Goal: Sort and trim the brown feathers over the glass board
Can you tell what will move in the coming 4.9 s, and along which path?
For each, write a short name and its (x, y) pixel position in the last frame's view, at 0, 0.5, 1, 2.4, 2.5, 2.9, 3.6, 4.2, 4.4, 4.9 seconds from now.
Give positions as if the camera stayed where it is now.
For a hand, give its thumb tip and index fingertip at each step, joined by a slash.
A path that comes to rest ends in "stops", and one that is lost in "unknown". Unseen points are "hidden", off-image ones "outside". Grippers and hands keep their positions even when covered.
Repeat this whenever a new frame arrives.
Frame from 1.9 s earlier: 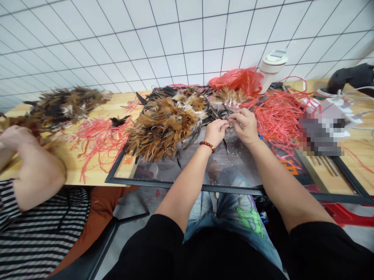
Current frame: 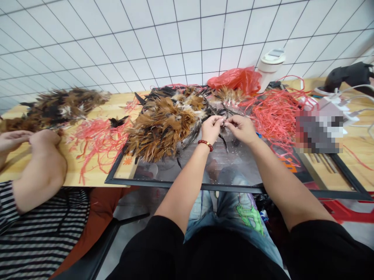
small tied bundle of brown feathers: (224, 123) (225, 122) (218, 121) (226, 124) (228, 123) (229, 121) (234, 123) (225, 123) (225, 124) (231, 123)
left hand: (223, 120)/(225, 119) (226, 121)/(228, 123) (215, 112)/(219, 111) (235, 123)/(231, 126) (236, 124)/(232, 127) (229, 120)/(228, 118) (240, 125)/(236, 129) (227, 116)/(224, 118) (227, 114)/(225, 120) (239, 126)/(234, 131)
right hand: (226, 124)/(226, 126) (227, 120)/(227, 120) (219, 125)/(218, 118) (226, 119)/(229, 118) (225, 120)/(229, 122) (233, 112)/(237, 117) (232, 112)/(233, 116) (225, 121)/(227, 119) (226, 120)/(228, 119) (229, 119)/(233, 120)

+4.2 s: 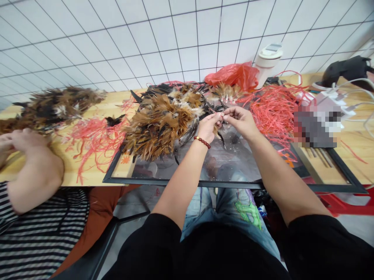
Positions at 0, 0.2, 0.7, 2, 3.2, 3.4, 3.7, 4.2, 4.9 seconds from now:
left hand: (224, 112)/(221, 115) (223, 110)/(222, 116) (236, 123)/(231, 127) (226, 114)/(224, 116) (217, 116)/(219, 117) (218, 114)/(221, 115) (223, 112)/(226, 114) (219, 110)/(220, 109) (224, 110)/(222, 111)
right hand: (221, 117)/(224, 115) (223, 116)/(225, 116) (226, 115)/(230, 117) (225, 117)/(228, 115) (221, 121)/(221, 120) (222, 115)/(221, 117) (224, 108)/(224, 114) (219, 116)/(221, 114) (223, 114)/(225, 115)

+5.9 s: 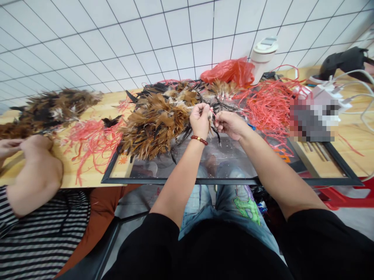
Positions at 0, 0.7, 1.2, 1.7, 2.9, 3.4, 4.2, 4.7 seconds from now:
small tied bundle of brown feathers: (212, 117) (216, 117) (220, 116) (218, 117) (217, 119) (221, 117) stops
left hand: (210, 101)/(209, 108) (218, 103)/(212, 109) (221, 106)/(217, 111) (222, 107)/(218, 109) (215, 109)/(213, 112) (225, 112)/(222, 111) (219, 112)/(222, 110) (221, 115)/(226, 115)
right hand: (215, 120)/(217, 119) (215, 108)/(219, 111) (227, 102)/(226, 110) (223, 103)/(224, 108) (219, 113)/(219, 113) (221, 106)/(223, 109) (223, 111)/(221, 111) (226, 110)/(223, 110)

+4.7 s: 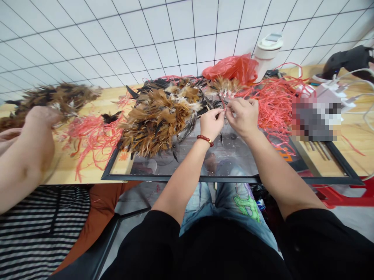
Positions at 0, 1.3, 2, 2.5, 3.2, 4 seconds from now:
left hand: (223, 112)/(228, 113) (217, 109)/(220, 109) (214, 107)/(217, 105) (222, 107)/(224, 108) (221, 107)/(223, 109) (218, 113)/(220, 116)
right hand: (228, 108)/(226, 107) (225, 116)/(225, 115) (230, 111)/(227, 112) (226, 108)/(224, 110) (229, 102)/(227, 107) (234, 98)/(240, 108)

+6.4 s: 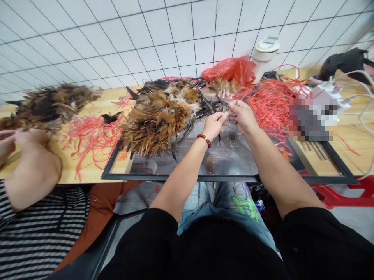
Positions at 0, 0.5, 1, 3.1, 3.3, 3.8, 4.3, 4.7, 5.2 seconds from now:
small tied bundle of brown feathers: (226, 116) (225, 115) (223, 115) (218, 114) (218, 115) (217, 115) (219, 116) (221, 117) (224, 116)
left hand: (228, 114)/(227, 120) (225, 126)/(228, 129) unknown
right hand: (225, 101)/(231, 107) (223, 102)/(228, 111) (219, 112)/(222, 117) (218, 115)/(217, 108) (218, 114)/(218, 112) (217, 116)/(221, 118) (221, 113)/(219, 115) (223, 112)/(223, 116) (222, 107)/(227, 110)

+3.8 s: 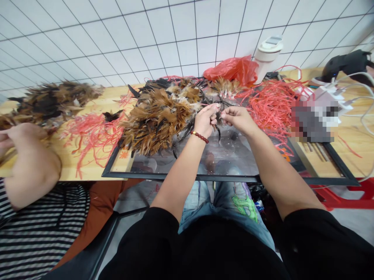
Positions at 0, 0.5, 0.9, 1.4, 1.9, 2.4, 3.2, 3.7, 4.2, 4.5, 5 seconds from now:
small tied bundle of brown feathers: (219, 115) (221, 116) (222, 116) (226, 116) (227, 116) (226, 116) (221, 118) (221, 116) (223, 116) (223, 115) (223, 113)
left hand: (217, 105)/(218, 105) (220, 114)/(220, 114) (224, 111)/(222, 113) (229, 112)/(227, 117) (232, 118)/(229, 122) (233, 117)/(228, 123) (224, 110)/(222, 112) (220, 110)/(220, 113) (222, 108)/(224, 109) (222, 107)/(222, 108) (219, 106)/(218, 108)
right hand: (219, 115)/(222, 117) (223, 113)/(221, 115) (225, 112)/(224, 116) (224, 107)/(228, 109) (223, 111)/(228, 112) (223, 112)/(229, 109) (222, 112)/(225, 106) (220, 114)/(223, 115) (221, 110)/(223, 110) (222, 107)/(227, 111) (226, 103)/(231, 108)

